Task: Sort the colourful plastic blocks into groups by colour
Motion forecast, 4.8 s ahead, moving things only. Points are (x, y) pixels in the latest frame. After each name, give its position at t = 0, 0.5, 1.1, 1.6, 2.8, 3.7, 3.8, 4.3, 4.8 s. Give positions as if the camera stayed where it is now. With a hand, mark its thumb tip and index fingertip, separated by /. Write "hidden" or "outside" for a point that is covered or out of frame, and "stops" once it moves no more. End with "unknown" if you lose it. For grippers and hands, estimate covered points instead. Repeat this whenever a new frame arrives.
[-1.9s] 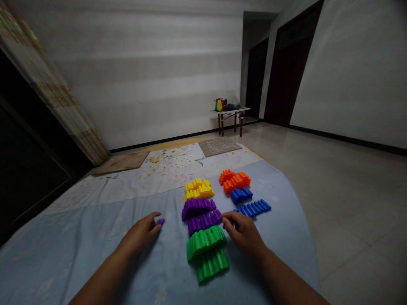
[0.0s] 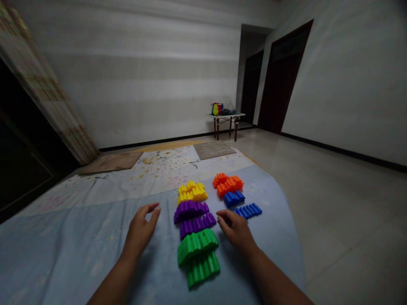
purple plastic block: (211, 219) (209, 218) (199, 220) (198, 215) hidden hidden hidden hidden hidden
left hand: (160, 208)/(159, 205) (150, 229)/(153, 226) (150, 228)/(154, 226) (150, 229)/(154, 226) (150, 228)/(154, 225) (145, 247)/(146, 243) (140, 261)/(141, 255) (142, 275)/(142, 264) (143, 275)/(145, 262)
right hand: (219, 218)/(216, 217) (210, 219)/(210, 214) (204, 218)/(204, 213) (199, 218)/(201, 217) (222, 244)/(230, 254) (225, 242)/(233, 256) (225, 241)/(235, 257) (227, 245)/(235, 260) (214, 247)/(223, 254)

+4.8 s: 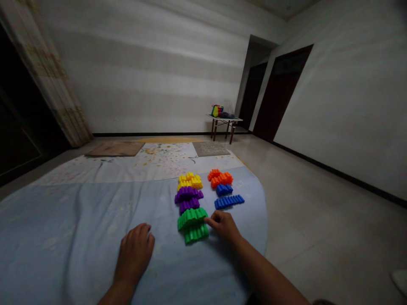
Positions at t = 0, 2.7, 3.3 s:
left hand: (151, 235)/(151, 228) (105, 237)/(97, 228) (152, 236)/(152, 230)
right hand: (206, 219)/(212, 226) (218, 209)/(217, 221) (225, 206)/(222, 218)

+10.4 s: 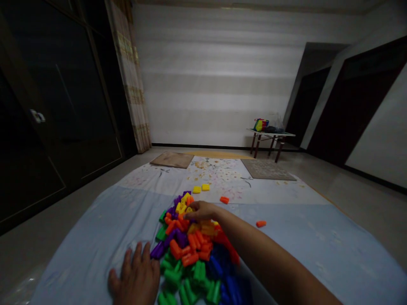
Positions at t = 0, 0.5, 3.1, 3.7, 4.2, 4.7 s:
pile of colourful plastic blocks: (195, 247) (193, 256) (184, 245) (184, 255) (181, 246) (180, 248)
orange plastic block: hidden hidden (141, 197) (141, 197) (150, 201) (158, 205)
left hand: (149, 268)/(152, 248) (143, 265)/(147, 247) (142, 268)/(145, 259) (132, 262)/(133, 249) (159, 192)/(152, 187) (165, 210)/(165, 209)
right hand: (184, 219)/(187, 214) (214, 225)/(212, 219) (169, 201)/(176, 198) (221, 214)/(219, 212) (248, 238)/(248, 230) (249, 238)/(248, 230)

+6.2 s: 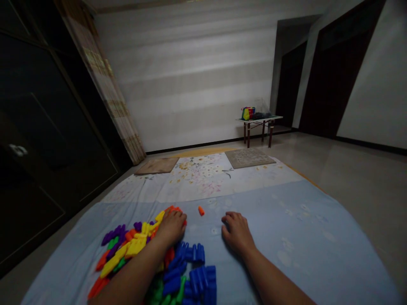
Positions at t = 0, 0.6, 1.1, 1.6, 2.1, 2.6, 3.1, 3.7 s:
pile of colourful plastic blocks: (153, 254) (143, 269) (136, 273) (126, 262) (126, 262) (128, 280) (126, 271) (131, 261)
single-peg orange block: (201, 211) (201, 211) (201, 211) (202, 214) (188, 215) (173, 217) stops
left hand: (185, 223)/(187, 221) (231, 298)/(227, 269) (153, 254)/(160, 243) (205, 229)/(208, 214) (176, 233)/(177, 224) (119, 251)/(120, 238) outside/(148, 269) (144, 248)/(151, 234)

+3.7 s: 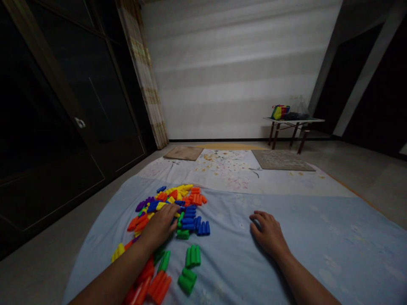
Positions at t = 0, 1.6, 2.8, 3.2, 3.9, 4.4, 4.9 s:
pile of colourful plastic blocks: (165, 229) (169, 227) (169, 225) (160, 226) (168, 221) (169, 219) (169, 217)
left hand: (176, 220)/(181, 211) (141, 230)/(141, 217) (114, 252)/(124, 234) (117, 248)/(127, 232) (140, 252)/(132, 234) (145, 248)/(138, 230) (159, 215)/(158, 211)
right hand: (254, 224)/(250, 219) outside outside/(120, 303) (173, 237)/(169, 227) (179, 276)/(186, 223) (181, 256)/(182, 222) (167, 226)/(176, 202)

